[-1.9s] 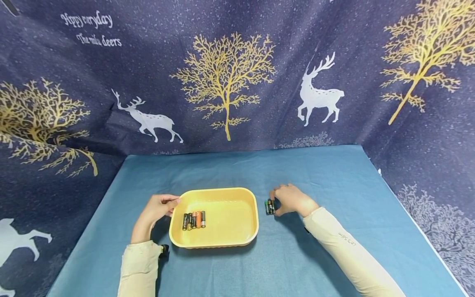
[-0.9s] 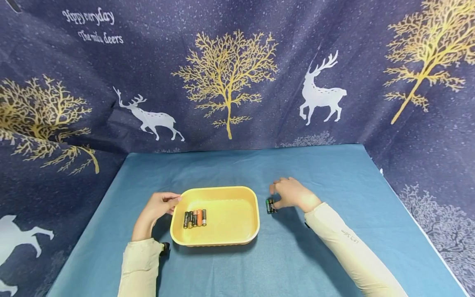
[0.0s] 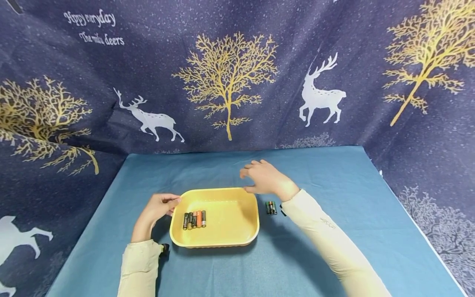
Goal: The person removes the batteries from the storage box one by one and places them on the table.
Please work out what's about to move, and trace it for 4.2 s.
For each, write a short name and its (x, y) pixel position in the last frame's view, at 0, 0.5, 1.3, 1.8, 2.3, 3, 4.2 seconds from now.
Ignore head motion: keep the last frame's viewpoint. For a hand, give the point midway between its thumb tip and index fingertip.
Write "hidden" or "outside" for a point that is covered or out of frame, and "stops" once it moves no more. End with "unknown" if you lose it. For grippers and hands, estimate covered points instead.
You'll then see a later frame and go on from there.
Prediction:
right hand: (241, 186) (224, 186) (202, 201) (199, 210) (199, 217) (202, 221) (208, 220)

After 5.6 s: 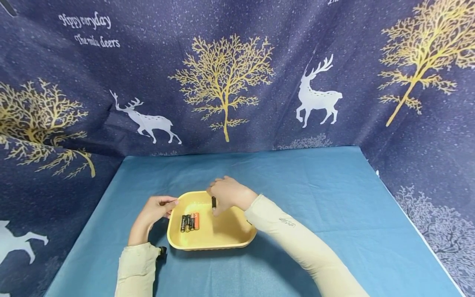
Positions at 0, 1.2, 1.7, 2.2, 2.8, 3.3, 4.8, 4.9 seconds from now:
black and silver battery: (214, 205) (228, 198) (234, 195) (242, 192) (250, 191) (261, 192) (274, 208) (274, 208)
right hand: (210, 206) (224, 200) (233, 199) (240, 196) (248, 194) (259, 196) (275, 210) (275, 210)

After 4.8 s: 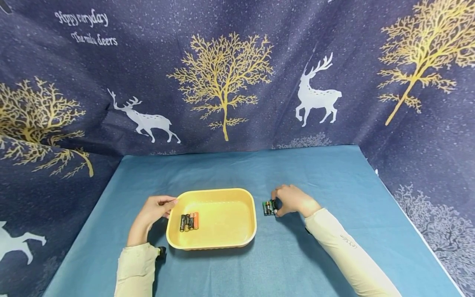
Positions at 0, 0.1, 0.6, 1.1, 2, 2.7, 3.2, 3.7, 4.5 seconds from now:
right hand: (274, 209) (274, 210) (273, 208) (264, 196) (228, 185) (203, 193) (192, 203) (190, 210) (193, 223)

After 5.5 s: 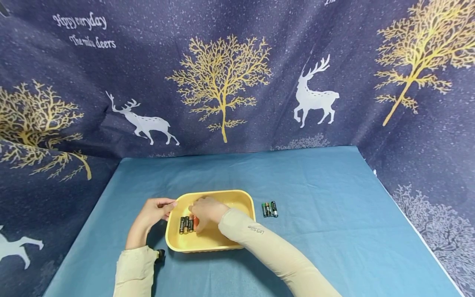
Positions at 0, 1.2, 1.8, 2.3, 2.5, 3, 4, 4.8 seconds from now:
orange battery: (196, 222) (202, 216) (210, 210) (215, 206) (218, 206) (226, 202) (246, 196) (264, 196)
right hand: (195, 226) (201, 220) (209, 214) (214, 209) (217, 209) (225, 206) (246, 200) (264, 202)

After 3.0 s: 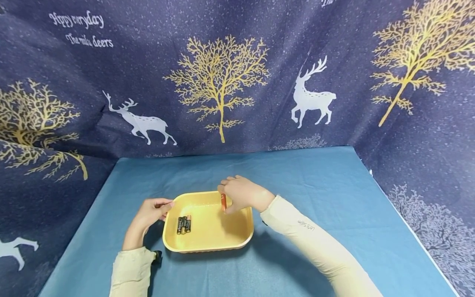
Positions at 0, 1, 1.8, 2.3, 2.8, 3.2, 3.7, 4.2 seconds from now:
orange battery: (223, 202) (244, 196) (262, 196) (271, 200) (276, 205) stops
right hand: (223, 206) (243, 200) (262, 202) (271, 205) (276, 208) (277, 211) (276, 210) (273, 204)

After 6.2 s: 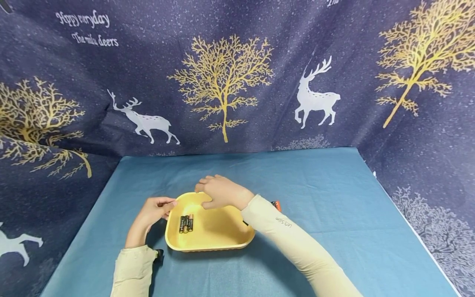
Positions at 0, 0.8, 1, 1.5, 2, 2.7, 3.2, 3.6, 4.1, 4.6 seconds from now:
black and copper battery: (191, 223) (191, 223) (191, 223) (191, 223) (192, 222) (193, 222) (195, 221) (197, 218) (202, 213) (209, 207)
right hand: (198, 199) (189, 221) (189, 224) (189, 225) (187, 224) (191, 228) (192, 224) (194, 222) (201, 219) (208, 212)

